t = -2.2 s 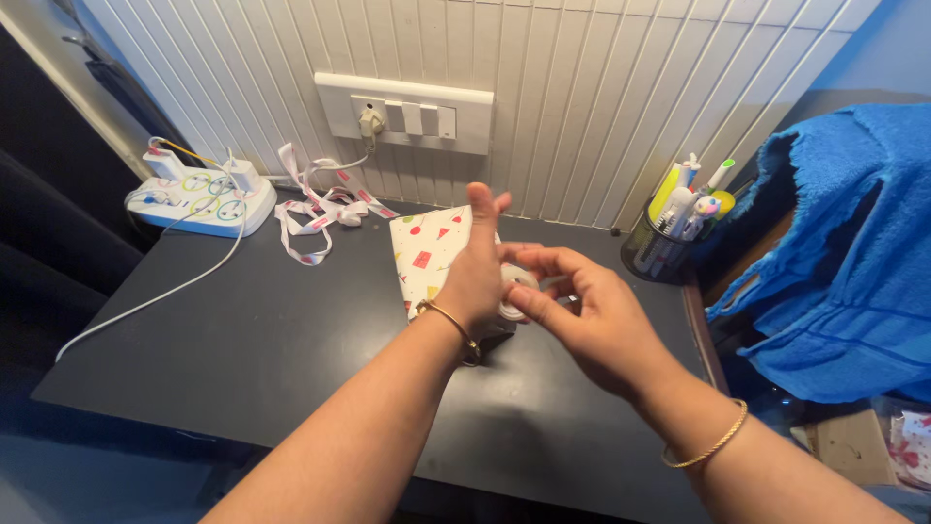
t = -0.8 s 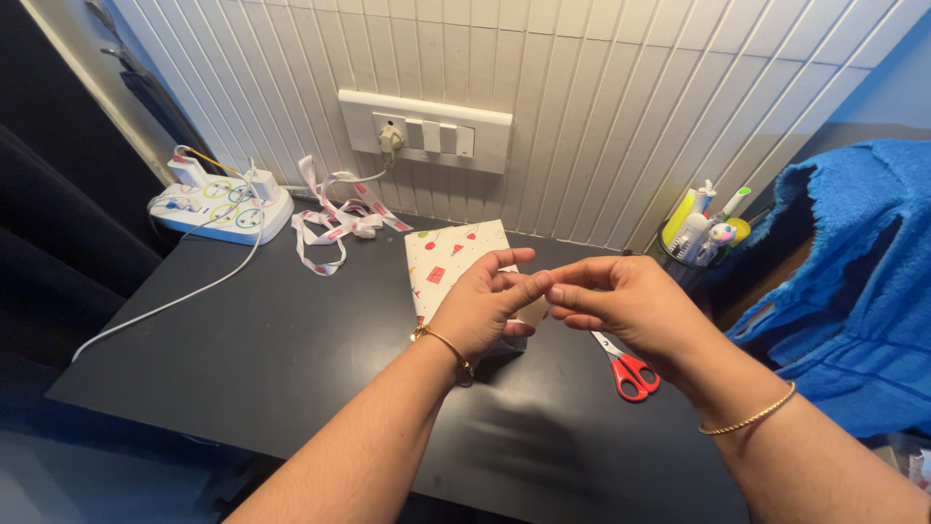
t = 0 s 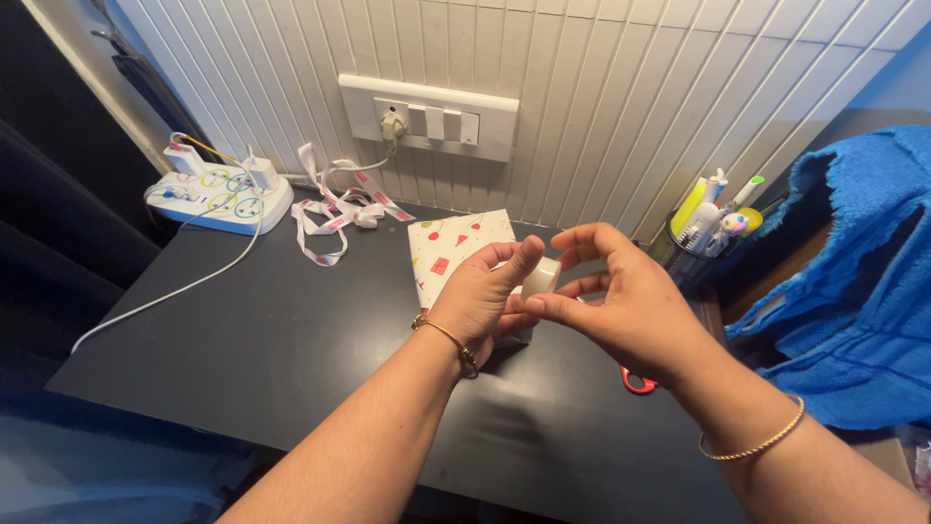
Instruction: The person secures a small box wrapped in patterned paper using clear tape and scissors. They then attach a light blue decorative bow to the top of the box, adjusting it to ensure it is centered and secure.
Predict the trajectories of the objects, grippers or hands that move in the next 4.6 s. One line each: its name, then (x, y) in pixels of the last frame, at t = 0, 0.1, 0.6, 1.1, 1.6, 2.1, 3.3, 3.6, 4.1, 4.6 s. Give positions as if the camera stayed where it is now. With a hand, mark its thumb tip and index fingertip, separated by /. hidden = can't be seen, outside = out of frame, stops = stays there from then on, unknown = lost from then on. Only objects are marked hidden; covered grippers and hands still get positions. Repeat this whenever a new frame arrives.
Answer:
roll of clear tape: (540, 278) (543, 276) (554, 270) (562, 280) (562, 256) (571, 275) (582, 284) (585, 280) (587, 278) (586, 294)
left hand: (529, 240)/(536, 256) (532, 239)/(539, 262) (553, 280)/(550, 243) (560, 281)/(557, 265) (550, 270)/(556, 232) (550, 256)/(561, 249) (559, 272)/(567, 266) (566, 258)/(569, 253) (564, 259)/(569, 255) (567, 270)/(575, 268)
right hand: (536, 308)/(556, 249) (536, 299)/(554, 247) (579, 277)/(573, 251) (582, 252)/(575, 263) (562, 292)/(568, 237) (569, 304)/(566, 258) (581, 315)/(576, 269) (582, 312)/(581, 259) (590, 311)/(581, 258) (588, 329)/(580, 279)

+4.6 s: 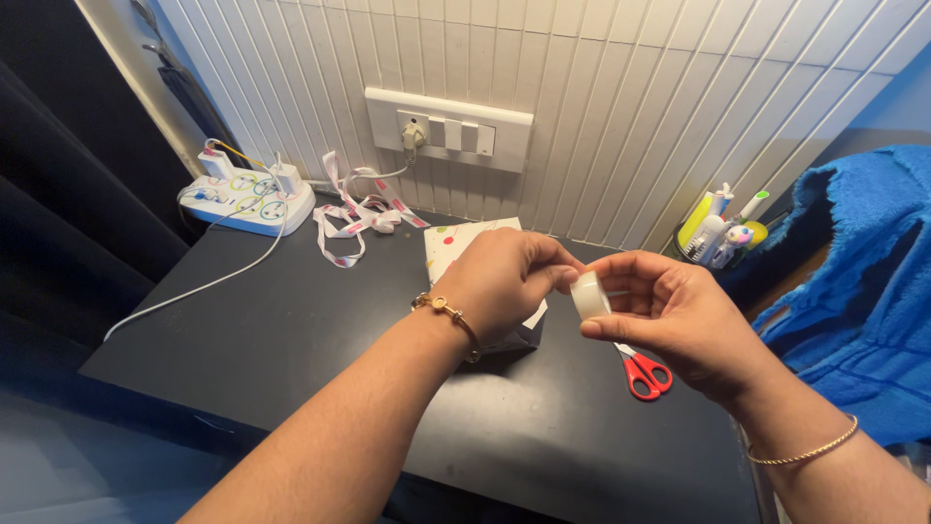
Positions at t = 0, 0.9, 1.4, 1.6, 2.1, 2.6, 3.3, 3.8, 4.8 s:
roll of clear tape: (589, 295) (596, 294) (611, 289) (609, 291) (607, 293) (597, 301) (593, 305) (606, 297) (609, 296)
left hand: (571, 271)/(579, 270) (572, 280)/(567, 271) (584, 275)/(592, 265) (586, 271)/(590, 267) (582, 280)/(590, 275) (574, 275)/(578, 275) (569, 282)/(572, 288) (582, 281)/(583, 277) (577, 283)/(574, 276)
right hand: (590, 328)/(584, 282) (599, 326)/(590, 283) (615, 321)/(601, 272) (612, 324)/(598, 274) (610, 323)/(596, 278) (601, 330)/(589, 285) (597, 335)/(587, 292) (612, 330)/(598, 280) (615, 326)/(600, 278)

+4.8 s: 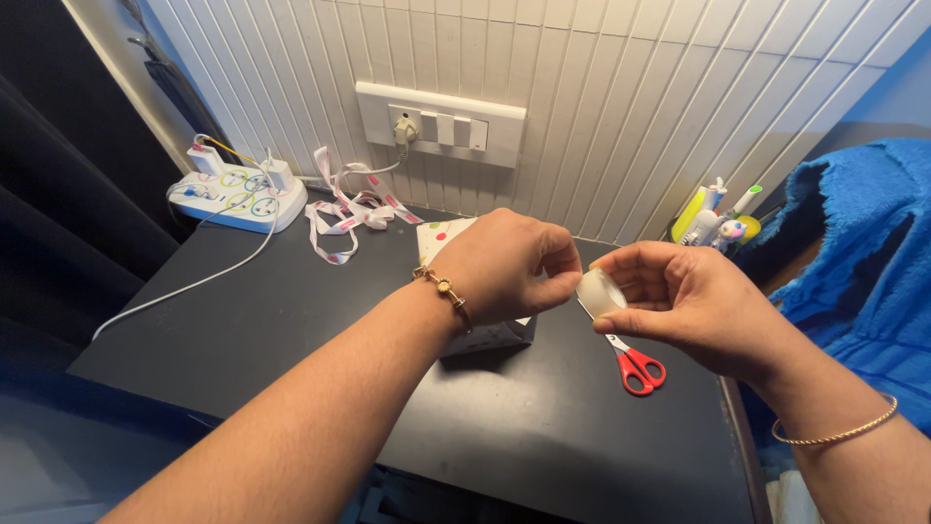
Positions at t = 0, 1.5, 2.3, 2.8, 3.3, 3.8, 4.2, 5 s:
roll of clear tape: (601, 294) (600, 251) (589, 208) (556, 210) (521, 221) (508, 198) (496, 222) (599, 240)
left hand: (568, 281)/(565, 274) (587, 251)/(608, 270) (588, 237)/(616, 237) (543, 214)/(572, 236) (499, 200)/(530, 229) (477, 198)/(519, 225) (481, 189)/(510, 239) (580, 235)/(615, 264)
right hand: (606, 324)/(592, 275) (592, 288)/(606, 233) (586, 240)/(599, 196) (544, 241)/(563, 204) (509, 260)/(533, 210) (490, 238)/(523, 182) (472, 245)/(496, 192) (576, 277)/(613, 218)

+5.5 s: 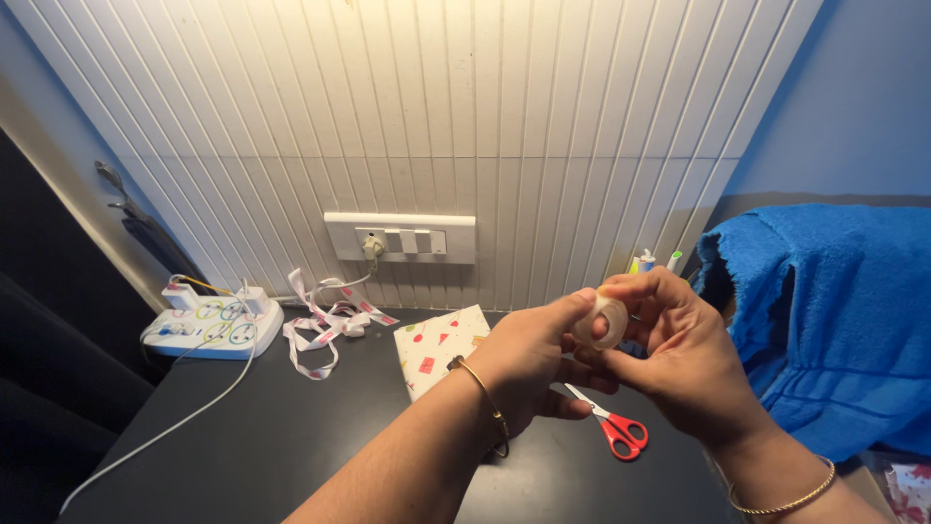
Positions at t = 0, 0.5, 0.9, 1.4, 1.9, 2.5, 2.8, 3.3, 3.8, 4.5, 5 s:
roll of clear tape: (602, 322) (608, 302) (596, 300) (587, 303) (589, 301) (595, 305) (595, 314) (599, 312) (587, 324) (554, 354) (546, 375)
left hand: (589, 296)/(605, 338) (608, 303)/(611, 323) (588, 296)/(599, 319) (580, 298)/(583, 325) (569, 299)/(594, 322) (579, 303)/(602, 320) (576, 299)/(594, 323) (569, 282)/(573, 276) (570, 296)/(564, 295) (547, 307)/(539, 309) (533, 299)/(528, 304)
right hand: (593, 350)/(605, 300) (599, 332)/(615, 287) (588, 330)/(604, 282) (575, 335)/(591, 282) (579, 333)/(598, 285) (589, 335)/(601, 285) (590, 345)/(605, 294) (593, 352)/(604, 296) (584, 362)/(581, 301) (563, 342)/(553, 347) (558, 394)/(565, 329)

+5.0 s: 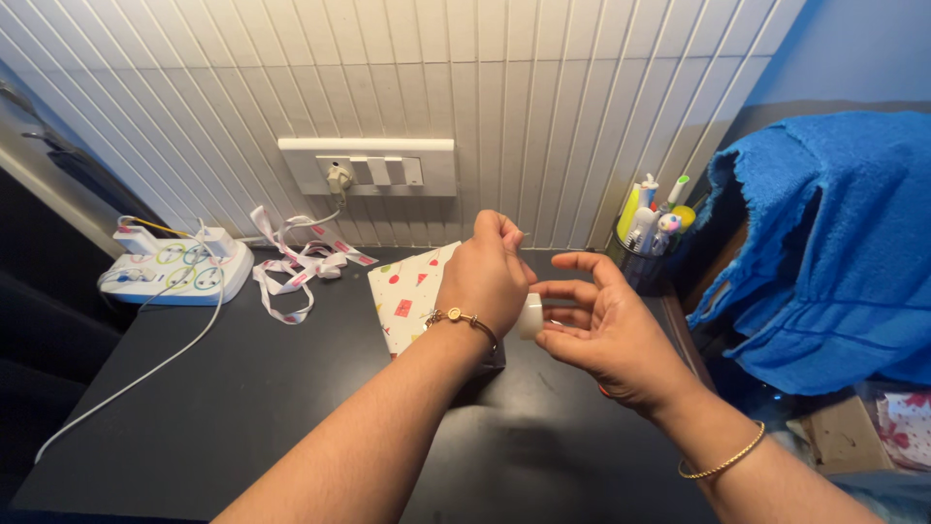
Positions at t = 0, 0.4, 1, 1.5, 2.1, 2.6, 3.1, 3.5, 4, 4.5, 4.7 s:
roll of clear tape: (529, 316) (523, 331) (486, 328) (478, 326) (462, 331) (473, 326) (469, 317) (476, 320) (468, 323) (485, 358) (491, 370)
red-handled scissors: (604, 390) (594, 360) (589, 345) (598, 358) (629, 337) (607, 335) (623, 362) (592, 359) stops
small piece of clear tape: hidden hidden hidden hidden hidden hidden (500, 257) (513, 250) (517, 257) (588, 321) (616, 347)
left hand: (515, 233)/(510, 239) (503, 257)/(502, 261) (483, 241)/(486, 259) (478, 245)/(481, 256) (492, 250)/(498, 263) (507, 247)/(514, 261) (492, 237)/(498, 251) (498, 238)/(510, 249) (512, 257)/(541, 272) (546, 294)/(528, 302) (566, 352)/(539, 332)
right hand: (541, 337)/(551, 266) (553, 365)/(570, 292) (604, 371)/(623, 350) (618, 381)/(635, 369) (665, 372)/(699, 374) (639, 371)/(674, 377) (647, 393)/(683, 380) (598, 362)/(607, 345) (533, 257)/(525, 251) (599, 313)/(598, 323) (630, 339)/(626, 347)

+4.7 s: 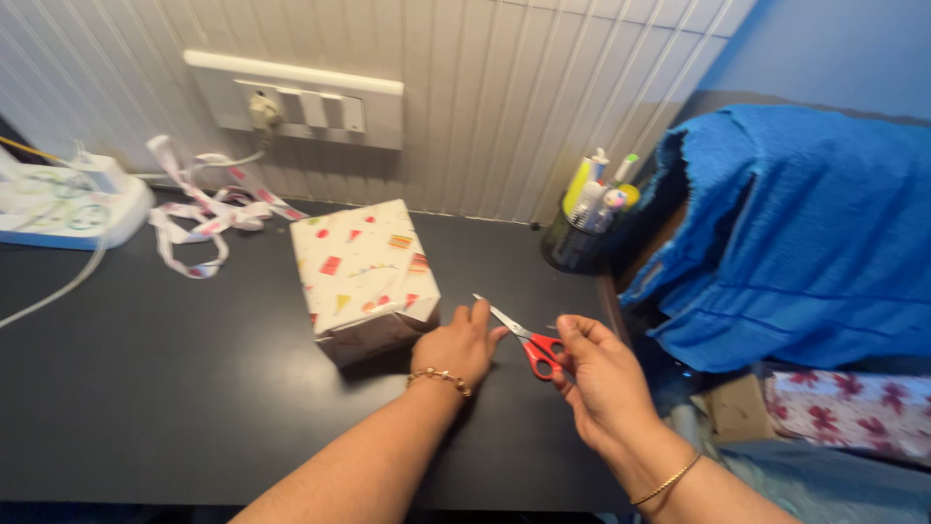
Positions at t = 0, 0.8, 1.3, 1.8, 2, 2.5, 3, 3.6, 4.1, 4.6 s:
roll of clear tape: (430, 343) (446, 386) (446, 386) (446, 386) (446, 386) (446, 386) (446, 386) (449, 381) (436, 361) (485, 341)
small piece of clear tape: (554, 325) (449, 322) (437, 319) (435, 316) hidden hidden hidden hidden hidden hidden
left hand: (504, 329)/(479, 309) (429, 313)/(427, 262) (425, 315)/(425, 263) (411, 334)/(420, 264) (413, 347)/(422, 264) (392, 338)/(421, 255) (412, 322)/(417, 253) (410, 408)/(446, 370) (423, 375)/(427, 364) (493, 354)/(471, 353)
right hand: (568, 317)/(563, 326) (466, 316)/(460, 324) (449, 315)/(446, 324) (444, 309)/(441, 318) (444, 316)/(457, 335) (516, 330)/(528, 310) (563, 351)/(562, 321) (504, 396)/(486, 347) (513, 389)/(493, 350) (503, 337)/(498, 335)

